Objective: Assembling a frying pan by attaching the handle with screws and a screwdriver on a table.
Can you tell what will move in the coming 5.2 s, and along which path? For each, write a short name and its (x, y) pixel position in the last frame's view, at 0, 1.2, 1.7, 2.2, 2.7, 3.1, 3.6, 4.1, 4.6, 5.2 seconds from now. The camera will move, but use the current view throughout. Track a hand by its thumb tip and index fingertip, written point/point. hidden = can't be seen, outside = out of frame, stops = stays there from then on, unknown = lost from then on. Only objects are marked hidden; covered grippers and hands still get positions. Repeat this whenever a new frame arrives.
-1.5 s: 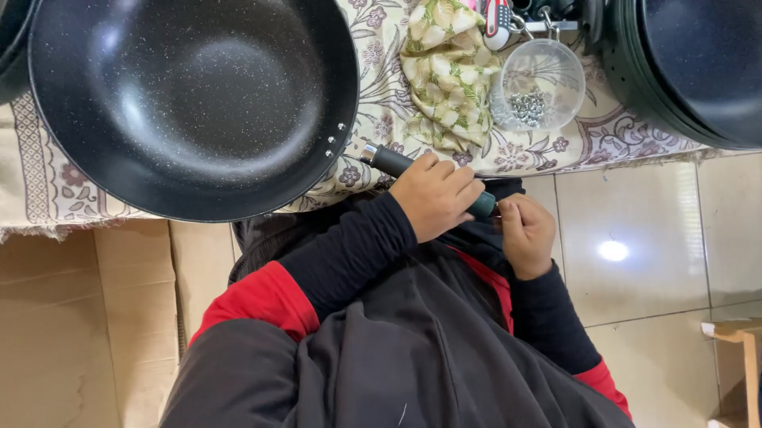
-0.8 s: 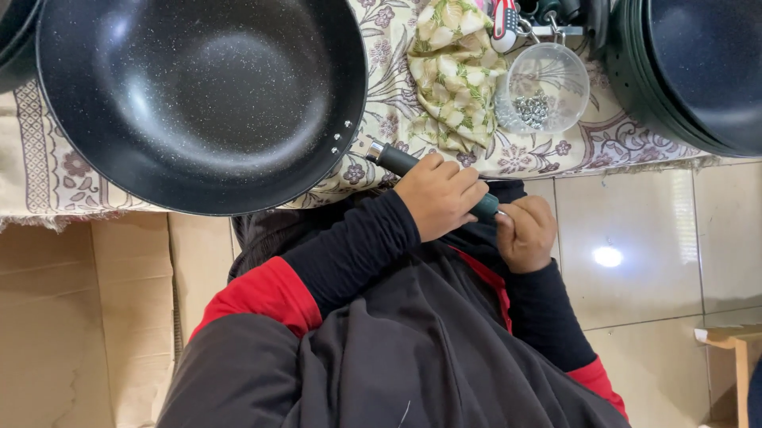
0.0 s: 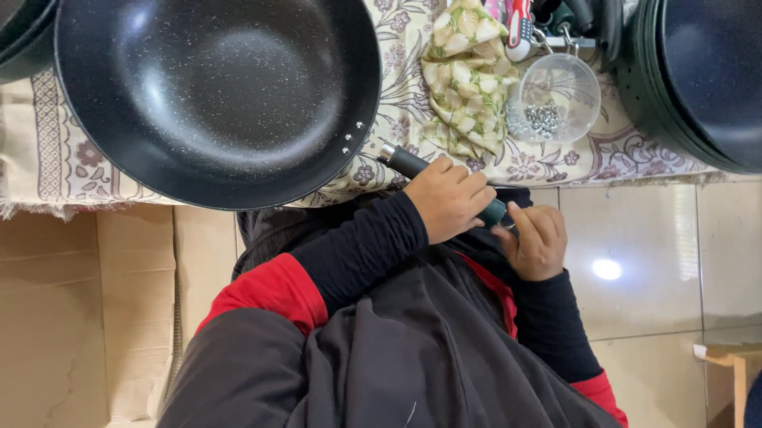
black speckled frying pan with grey-green handle: (219, 76) (234, 83) (253, 78) (250, 84) (234, 87) (234, 83) (242, 87) (242, 85) (247, 76) (240, 76)
left hand: (482, 221)/(486, 191) (423, 206)/(433, 179) (401, 217)/(410, 198) (399, 214)/(407, 202) (398, 173)/(397, 143) (401, 181)/(403, 148) (403, 184)/(406, 146) (402, 181)/(405, 146) (409, 178)/(410, 146) (455, 213)/(471, 188)
right hand: (492, 226)/(509, 204) (525, 208)/(505, 224) (538, 201)/(509, 213) (541, 200)/(512, 211) (488, 210)/(515, 184) (484, 218)/(505, 192) (493, 231)/(523, 192) (494, 220)/(512, 195) (484, 225)/(514, 199) (503, 222)/(514, 198)

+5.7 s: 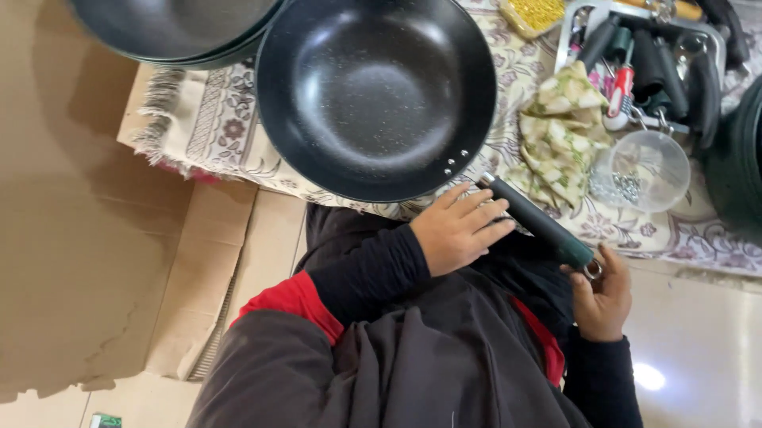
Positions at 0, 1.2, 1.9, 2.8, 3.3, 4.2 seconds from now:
black speckled frying pan with grey-green handle: (375, 92) (377, 95) (375, 90) (362, 76) (355, 70) (352, 59)
left hand: (486, 246)/(511, 225) (390, 216)/(392, 203) (417, 232)/(425, 202) (486, 58)/(465, 50) (481, 50)/(462, 45) (474, 35)/(458, 36)
right hand: (578, 272)/(603, 249) (577, 240)/(612, 217) (601, 213)/(617, 176) (533, 23)/(535, 12) (540, 12)/(542, 10) outside

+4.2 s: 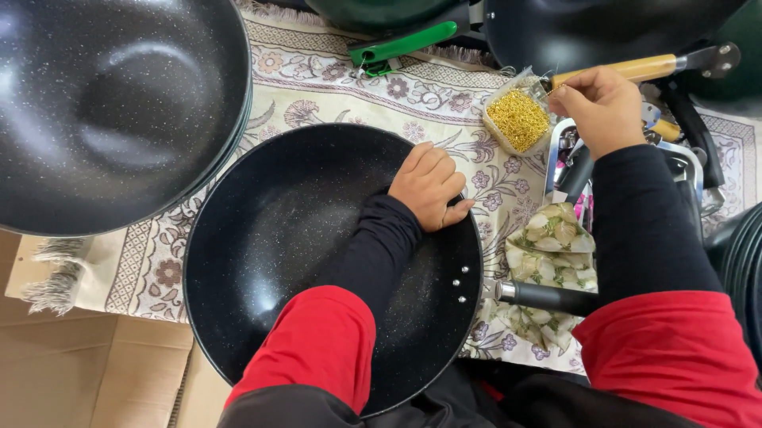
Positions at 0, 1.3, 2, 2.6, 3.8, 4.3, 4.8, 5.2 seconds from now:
short gold ball chain: (544, 96) (607, 62) (533, 127) (571, 103) (586, 386) (556, 414) (541, 420) (539, 398)
left hand: (473, 200)/(451, 184) (469, 195)/(447, 182) (472, 194)/(451, 175) (474, 194)/(450, 176) (587, 409)/(602, 379) (530, 399)/(532, 390) (536, 405)/(536, 394) (542, 392)/(542, 386)
right hand: (557, 89)/(562, 90) (644, 44)/(641, 47) (529, 131)/(533, 127) (589, 99)/(590, 94) (598, 390)/(603, 386) outside/(591, 423) (533, 426)/(537, 426) (538, 420)/(542, 424)

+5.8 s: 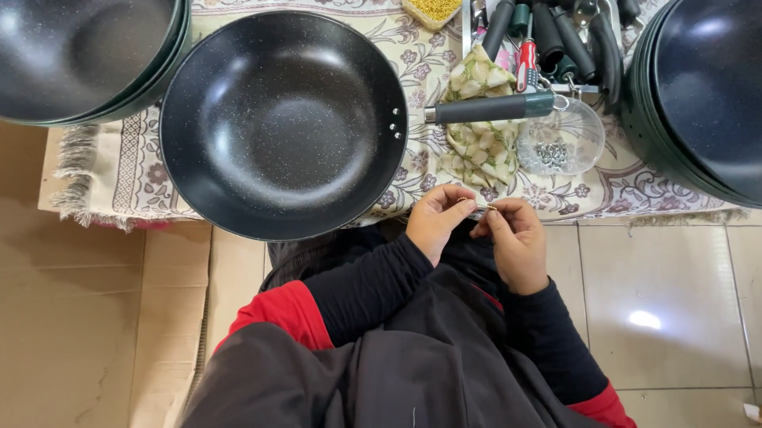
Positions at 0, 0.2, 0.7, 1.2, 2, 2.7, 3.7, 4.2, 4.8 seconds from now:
short gold ball chain: (482, 206) (481, 204) (476, 203) (480, 219) (505, 213) (526, 207) (570, 90) (559, 97) (546, 113)
left hand: (473, 200)/(472, 192) (474, 197)/(475, 191) (465, 196)/(471, 190) (478, 214)/(486, 208) (484, 218)/(490, 210) (521, 194)/(529, 188) (535, 146)/(531, 130) (551, 140)/(535, 120) (549, 142)/(535, 118)
right hand: (492, 210)/(493, 205) (490, 210)/(491, 201) (488, 209)/(485, 200) (470, 223)/(475, 199) (474, 221)/(475, 213) (527, 214)/(525, 210) (581, 90)/(578, 85) (568, 94)/(567, 89) (547, 119)/(548, 108)

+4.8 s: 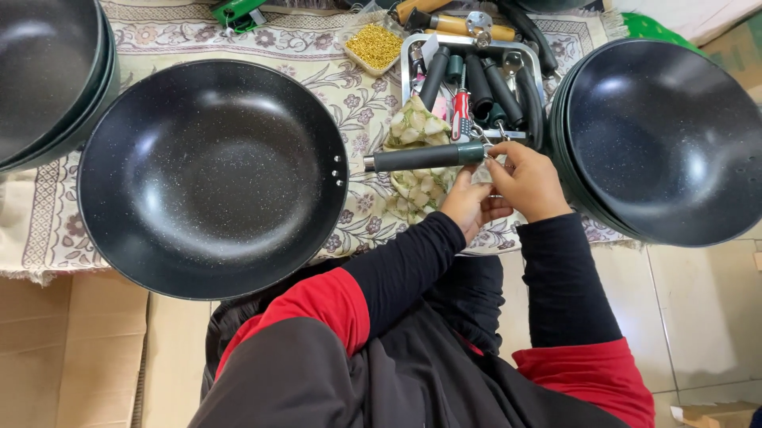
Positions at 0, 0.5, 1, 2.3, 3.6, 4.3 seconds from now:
short gold ball chain: (487, 158) (491, 195) (489, 226) (486, 253) (477, 255) (473, 236)
left hand: (493, 184)/(479, 159) (491, 200)/(496, 201) (478, 227)/(481, 229) (475, 255)/(486, 256) (475, 272)/(479, 265) (448, 253)/(447, 248)
right hand: (489, 164)/(489, 154) (498, 195)/(496, 185) (501, 227)/(493, 219) (480, 251)/(476, 246) (477, 255)/(477, 247) (477, 236)/(476, 232)

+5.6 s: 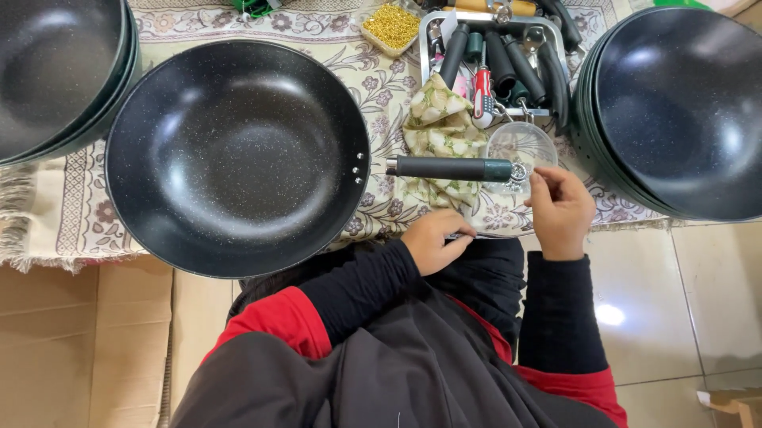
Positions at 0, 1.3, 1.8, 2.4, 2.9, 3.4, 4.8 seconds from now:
black speckled frying pan with grey-green handle: (237, 158) (232, 163) (232, 159) (232, 159) (230, 157) (219, 152) (218, 142)
short gold ball chain: (529, 178) (509, 180) (503, 216) (499, 227) hidden hidden hidden
left hand: (471, 236)/(474, 233) (497, 200)/(495, 181) (502, 218)/(505, 221) (492, 228)/(497, 224) (470, 248)/(481, 232) (439, 245)/(447, 223) (374, 236)/(385, 213)
right hand: (537, 174)/(539, 169) (513, 184)/(513, 173) (506, 220)/(506, 203) (504, 228)/(519, 203) (500, 222)/(523, 199) (455, 213)/(461, 196) (447, 23)/(441, 24)

